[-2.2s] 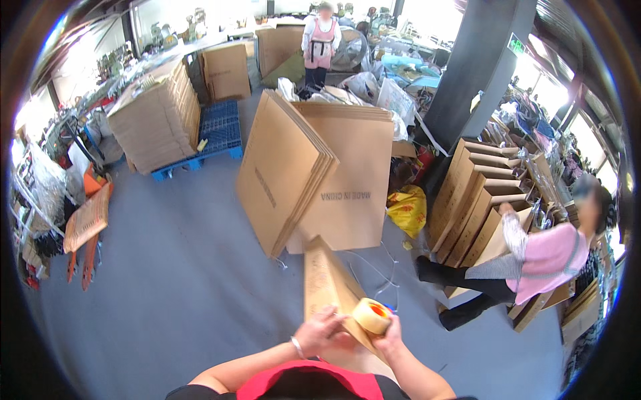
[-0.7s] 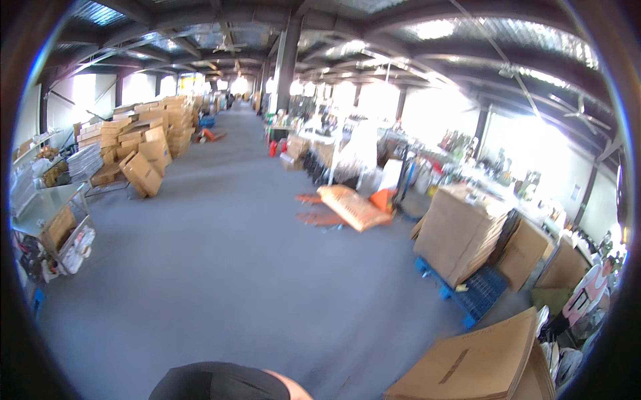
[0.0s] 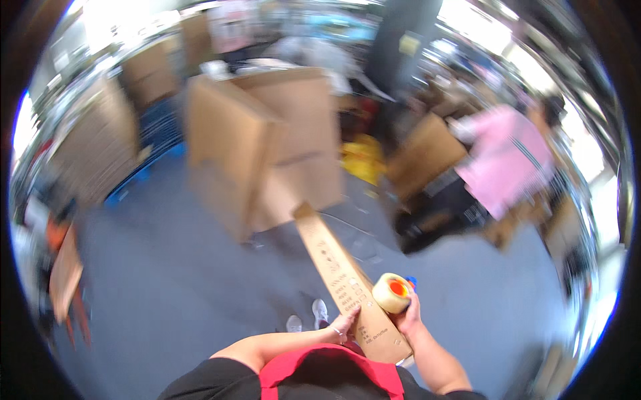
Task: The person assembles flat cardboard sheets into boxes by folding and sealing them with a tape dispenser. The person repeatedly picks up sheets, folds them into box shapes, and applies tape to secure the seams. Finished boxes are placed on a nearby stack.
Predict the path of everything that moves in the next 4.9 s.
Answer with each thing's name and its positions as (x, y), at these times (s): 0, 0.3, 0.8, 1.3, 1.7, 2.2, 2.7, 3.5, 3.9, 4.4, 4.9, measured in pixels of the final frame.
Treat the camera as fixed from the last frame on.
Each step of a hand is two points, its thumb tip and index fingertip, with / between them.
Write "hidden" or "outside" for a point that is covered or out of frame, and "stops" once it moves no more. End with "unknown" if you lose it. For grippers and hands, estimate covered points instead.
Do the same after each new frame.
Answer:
blue and orange tape dispenser: (394, 293) (397, 348) (452, 374) (478, 320) (478, 304) (475, 329) (470, 366) (471, 365) (452, 325) (463, 252) (480, 219)
narrow cardboard box: (348, 285) (368, 316) (442, 337) (502, 269) (498, 261) (505, 301) (501, 306) (441, 327) (418, 297) (430, 223) (463, 198)
left hand: (358, 305)/(362, 309) (371, 337)/(371, 349) (429, 365)/(437, 347) (479, 258)/(475, 260) (488, 279)/(485, 266) (511, 315)/(518, 299) (503, 312)/(501, 310) (447, 315)/(448, 315) (428, 274)/(433, 272) (437, 190)/(441, 189) (463, 155)/(464, 156)
right hand: (409, 292)/(392, 286) (407, 354)/(395, 344) (452, 386)/(451, 371) (481, 328)/(481, 319) (481, 309)/(477, 307) (475, 333)/(475, 335) (474, 367)/(470, 367) (480, 341)/(460, 350) (458, 306)/(448, 309) (466, 232)/(458, 238) (488, 209)/(479, 210)

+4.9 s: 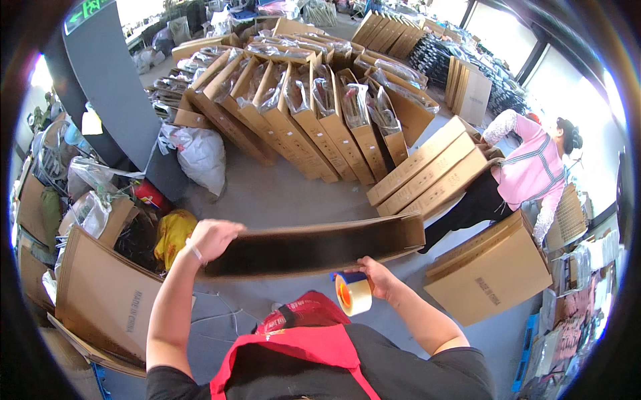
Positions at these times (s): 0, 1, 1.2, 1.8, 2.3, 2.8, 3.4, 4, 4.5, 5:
blue and orange tape dispenser: (352, 292) (350, 187) (277, 242) (178, 323) (91, 327) (78, 330) (91, 390) hidden (97, 395) (81, 324)
narrow cardboard box: (312, 247) (322, 187) stops
thin stack of flat cardboard: (92, 348) (92, 348) (92, 348) (92, 348) (92, 348) (99, 359) (89, 382) outside outside (112, 368)
left hand: (238, 236)/(242, 230) (269, 335)/(271, 341) (291, 377)/(296, 378) outside outside outside unknown
right hand: (359, 259)/(343, 271) (333, 176)/(331, 181) (267, 242)/(262, 242) (164, 328)/(172, 327) (83, 335)/(91, 329) (85, 349)/(81, 326) unknown

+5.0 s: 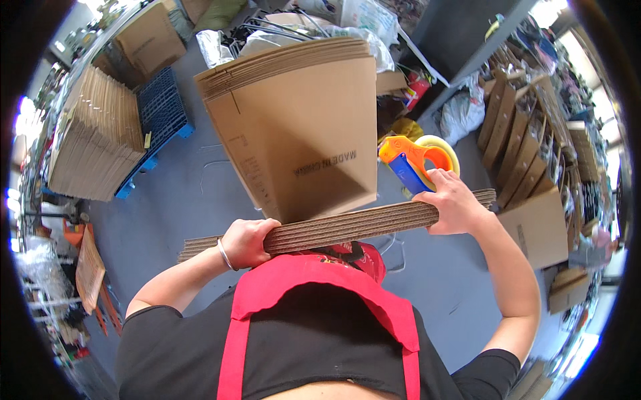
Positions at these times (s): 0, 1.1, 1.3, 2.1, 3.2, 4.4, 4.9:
blue and orange tape dispenser: (419, 163) (294, 29) (292, 27) (328, 45) (386, 118) (435, 214) (447, 240)
thin stack of flat cardboard: (339, 226) (344, 228) (334, 230) (354, 228) (313, 147) stops
thick stack of flat cardboard: (298, 130) (290, 124) (285, 125) (302, 126) (317, 178) (302, 70) (302, 70)
narrow cardboard box: hidden hidden hidden hidden hidden (353, 135) (376, 178)
left hand: (275, 252)/(278, 227) (343, 199)/(317, 204) (345, 197)/(318, 204) (345, 201)/(318, 200) (193, 180)/(190, 175) (283, 124)/(294, 97) (299, 172)/(289, 165)
right hand: (431, 225)/(416, 199) (308, 42)/(304, 26) (300, 41)/(296, 27) (324, 62)/(331, 52) (375, 141)/(390, 126) (432, 212)/(434, 219) (439, 244)/(458, 235)

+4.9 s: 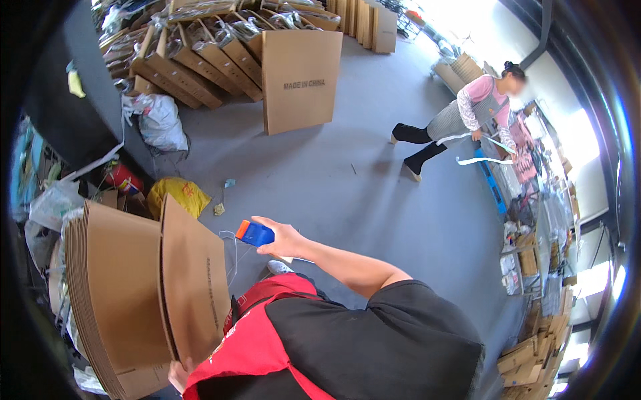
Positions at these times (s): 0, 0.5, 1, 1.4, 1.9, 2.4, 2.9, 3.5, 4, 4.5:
blue and orange tape dispenser: (257, 235) (238, 169) (264, 202) (266, 213) (260, 197) hidden hidden hidden (266, 232) (284, 211)
narrow cardboard box: (192, 280) (257, 312) (288, 343) (303, 333) (305, 314) (334, 278) (345, 248) (334, 257) (325, 267) (334, 249)
left hand: (188, 358)/(184, 365) (284, 370)/(285, 378) outside outside (318, 392)/(315, 392) (347, 312)/(330, 315) (372, 228)/(363, 253) (325, 259)/(314, 257) (328, 246)/(309, 259) (349, 258)/(339, 259)
right hand: (259, 249)/(255, 216) (266, 192)/(253, 183) (311, 197)/(279, 203) (297, 190)/(279, 204) (277, 190)/(263, 202) (321, 227)/(297, 236) (318, 227)/(297, 245) (304, 209)/(279, 224) (300, 221)/(280, 241) (302, 204)/(303, 213)

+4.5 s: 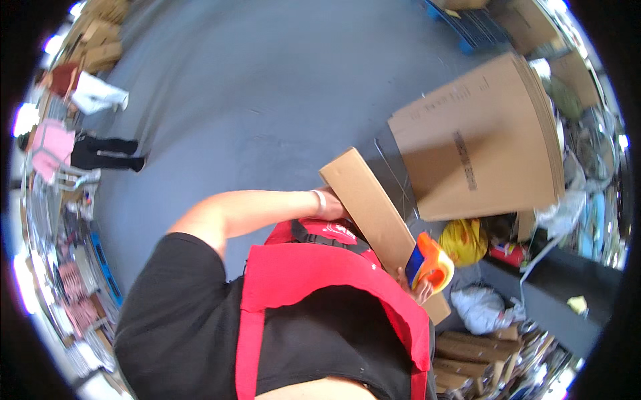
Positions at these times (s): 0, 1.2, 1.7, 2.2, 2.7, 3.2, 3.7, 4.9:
blue and orange tape dispenser: (429, 265) (406, 346) (395, 333) (403, 332) (393, 322) (391, 317) (379, 316) (431, 340)
narrow cardboard box: (383, 228) (419, 263) (432, 279) (433, 274) (412, 266) (412, 264) (421, 276) (418, 259)
left hand: (351, 215)/(360, 213) (398, 284)/(427, 301) (420, 310)/(422, 307) (429, 322)/(422, 322) (444, 287)/(442, 284) (429, 291)/(450, 289) (405, 287)/(430, 311) (428, 309)/(429, 299)
right hand: (405, 274)/(407, 266) (402, 356)/(405, 351) (391, 344)/(389, 346) (379, 333)/(405, 342) (369, 326)/(395, 327) (368, 317)/(393, 320) (364, 318)/(380, 315) (419, 357)/(431, 342)

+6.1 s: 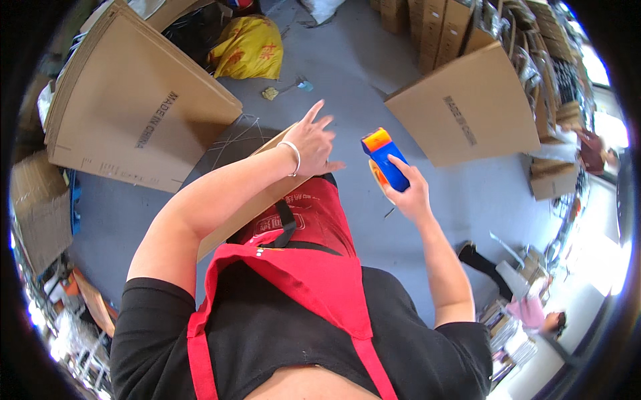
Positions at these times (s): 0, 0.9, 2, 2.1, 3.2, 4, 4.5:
blue and orange tape dispenser: (386, 163) (238, 276) (250, 261) (245, 251) (198, 291) (203, 302) (194, 278)
narrow cardboard box: (260, 195) (212, 216) (218, 206) (220, 207) (211, 226) (195, 219) (197, 231)
left hand: (343, 165)/(324, 147) (182, 186)/(185, 183) (207, 241)/(208, 215) (208, 242)/(209, 216) (170, 223)/(175, 220) (176, 260)/(157, 230) (173, 264)/(153, 229)
right hand: (386, 188)/(389, 160) (246, 297)/(238, 281) (257, 283)/(253, 263) (251, 273)/(248, 253) (201, 309)/(196, 295) (208, 315)/(201, 302) (187, 281)/(194, 265)

